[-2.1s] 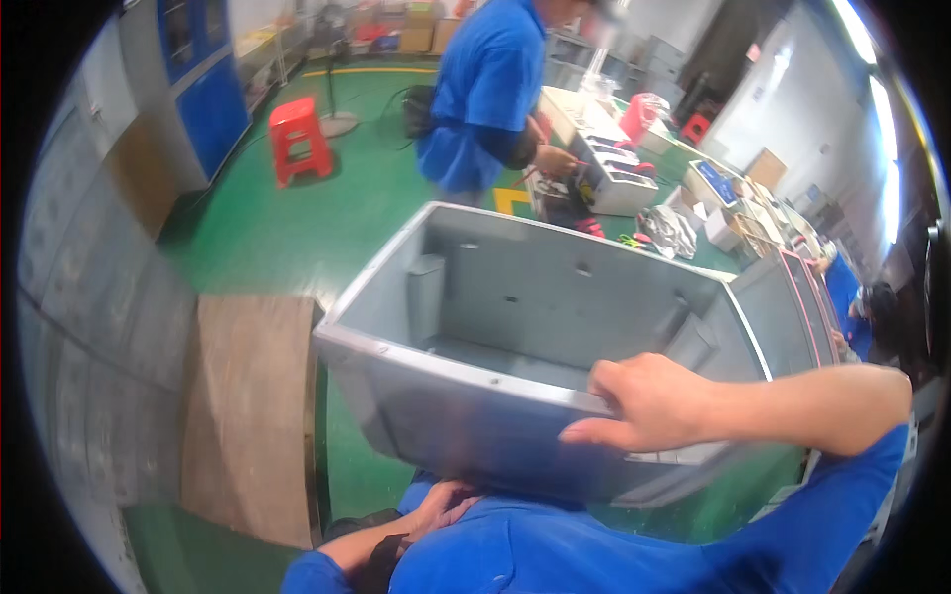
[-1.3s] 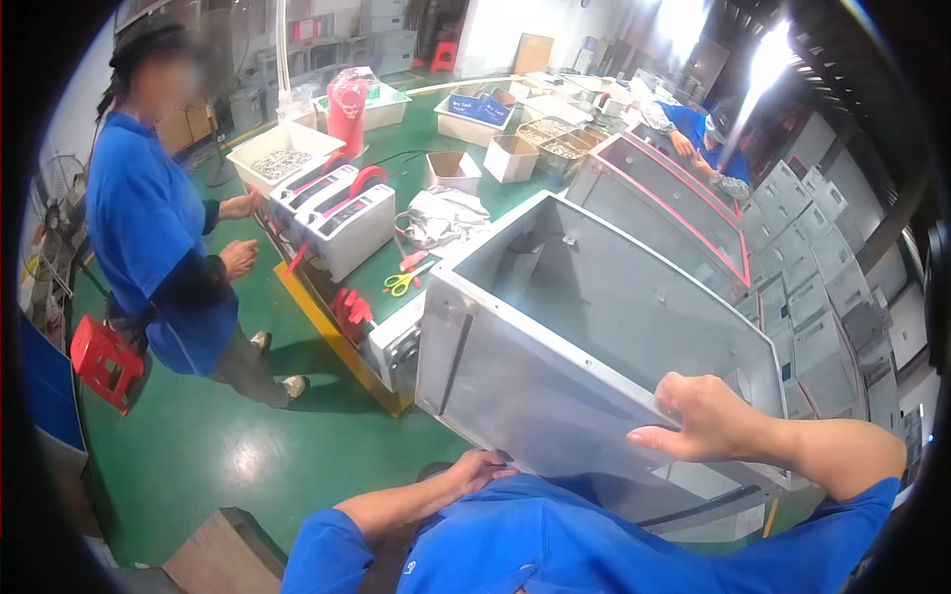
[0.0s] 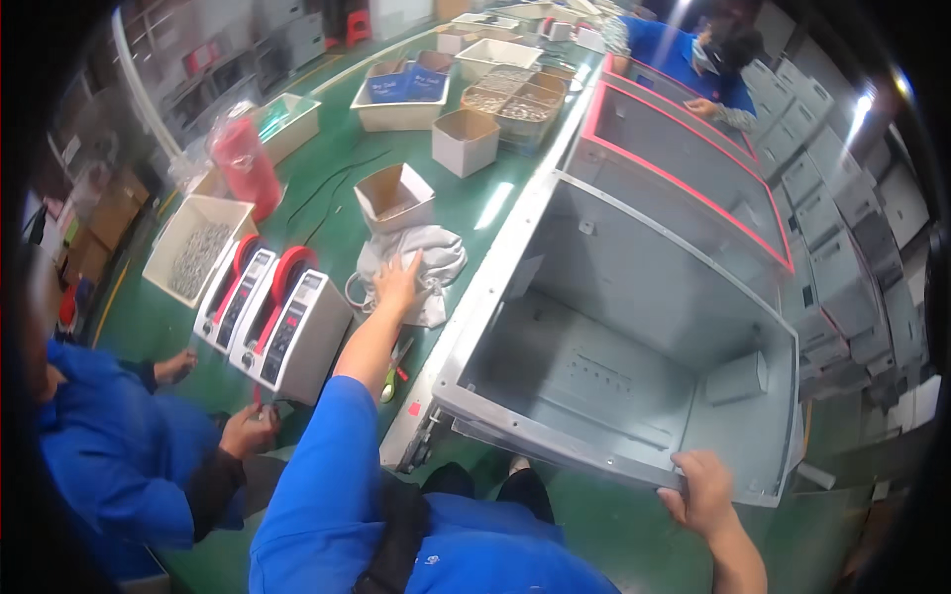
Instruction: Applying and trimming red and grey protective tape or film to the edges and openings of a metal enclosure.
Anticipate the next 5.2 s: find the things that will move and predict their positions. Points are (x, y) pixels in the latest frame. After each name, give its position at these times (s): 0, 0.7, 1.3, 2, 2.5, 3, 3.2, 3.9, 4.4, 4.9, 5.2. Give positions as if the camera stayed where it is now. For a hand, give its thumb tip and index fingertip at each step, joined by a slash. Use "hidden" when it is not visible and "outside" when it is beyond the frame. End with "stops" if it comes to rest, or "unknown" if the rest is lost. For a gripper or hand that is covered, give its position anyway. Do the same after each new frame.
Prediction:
grey metal enclosure: (617, 345) (641, 366) stops
light grey cloth: (413, 270) (527, 98) (764, 306) (658, 315) (730, 342) (736, 389) (706, 429) (779, 452) (736, 469) (630, 423) (444, 287)
left hand: (414, 293)/(415, 254) (507, 240)/(491, 156) (510, 341)/(533, 297) (524, 349)/(542, 313) (522, 344)/(537, 307) (525, 344)/(541, 308) (527, 348)/(541, 311) (519, 341)/(533, 308) (544, 342)/(558, 308) (481, 346)/(477, 303) (376, 387)/(355, 327)
right hand: (655, 491)/(677, 459) (493, 158)/(510, 124) (777, 320)/(782, 301) (713, 280)/(702, 266) (772, 288)/(776, 285) (754, 355)/(753, 362) (729, 377)/(723, 388) (788, 438)/(787, 421) (708, 499)/(754, 482) (593, 476)/(643, 439) (424, 322)/(488, 247)

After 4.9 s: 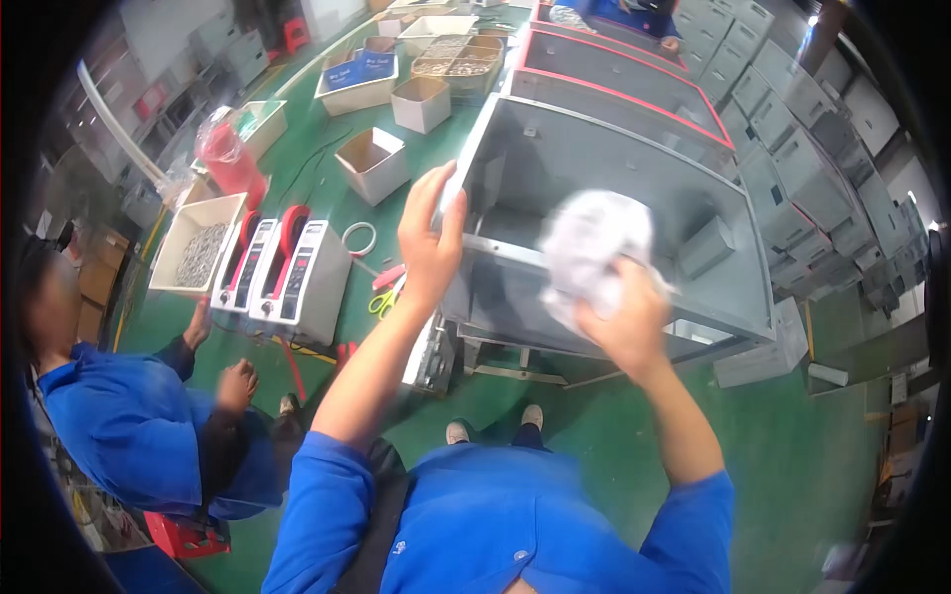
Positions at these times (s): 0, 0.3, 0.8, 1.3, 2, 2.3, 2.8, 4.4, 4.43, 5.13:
light grey cloth: (597, 252) (425, 145) (344, 113) (399, 180) (399, 180) (399, 180) (399, 180) hidden hidden hidden
red-handled scraper knife: (391, 276) (391, 276) (391, 276) (391, 279) (512, 293) (727, 342) (728, 336) (735, 340) (745, 339) (731, 339)
left hand: (458, 198)/(450, 168) (384, 253)/(362, 217) (341, 118)/(347, 103) (390, 289)/(380, 278) (476, 328)/(479, 303) (594, 306)/(618, 274) (607, 263)/(613, 228) (598, 258)/(600, 234) stops
right hand: (580, 305)/(613, 263) (414, 151)/(445, 106) (376, 154)/(400, 98) (539, 223)/(549, 202) (512, 315)/(547, 262) (723, 350)/(724, 342) (735, 340)/(732, 342) (742, 340)/(739, 350) (746, 340)/(742, 349) (727, 339)/(724, 339)

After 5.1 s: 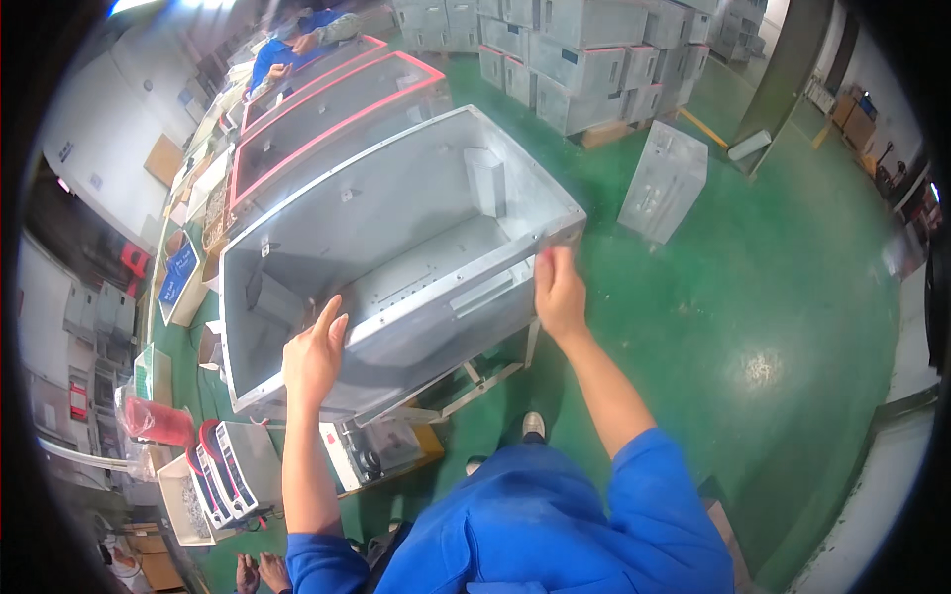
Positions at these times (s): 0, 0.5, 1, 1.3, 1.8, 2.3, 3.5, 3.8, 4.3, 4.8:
red-handled scraper knife: (545, 254) (553, 249) (560, 257) (555, 250) (557, 246) (548, 249) (540, 255) (550, 247) (563, 243) (526, 265)
right hand: (536, 262)/(542, 259) (545, 252)/(550, 253) (551, 264)/(563, 252) (548, 255)/(561, 244) (560, 251)/(563, 253) (554, 244)/(547, 256) (544, 254)/(537, 263) (551, 248)/(554, 263) (563, 235)/(573, 256) (544, 225)/(517, 236)

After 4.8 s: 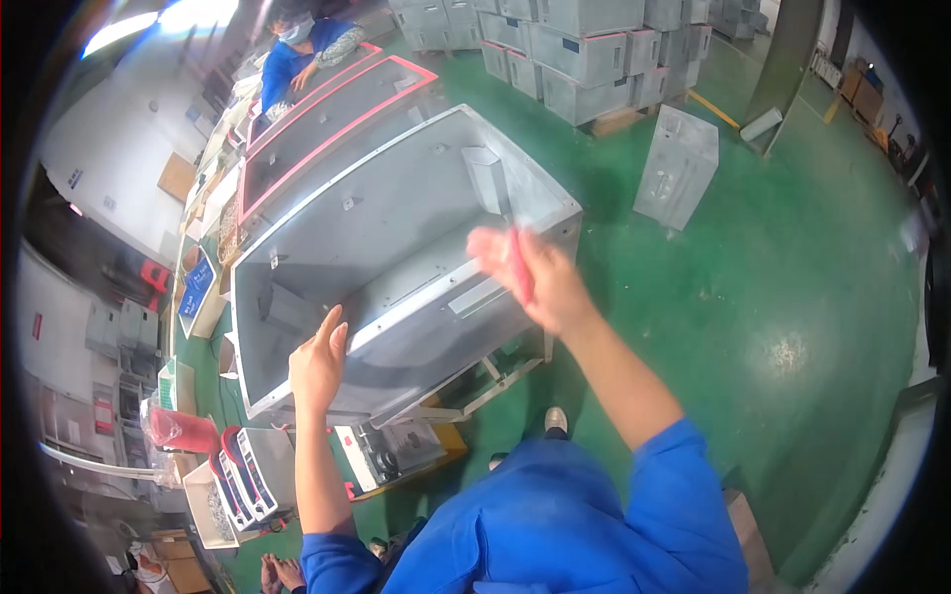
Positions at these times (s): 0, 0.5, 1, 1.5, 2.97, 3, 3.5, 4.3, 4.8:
red-handled scraper knife: (520, 264) (649, 200) (583, 254) (572, 258) (293, 399) (296, 397) (309, 425) (296, 407) (310, 405)
left hand: (342, 329)/(335, 308) (339, 334)/(333, 312) (334, 335)/(327, 321) (329, 336)/(321, 315) (387, 484)/(392, 473) (388, 485)/(393, 474) (395, 484)/(398, 472) (353, 463)/(358, 450) (363, 473)/(369, 461)
right hand: (535, 222)/(508, 235) (654, 182)/(630, 183) (591, 225)/(581, 264) (585, 226)/(577, 261) (291, 407)/(297, 412) (295, 405)/(300, 409) (305, 430)/(306, 425) (289, 414)/(301, 414) (302, 411)/(311, 412)

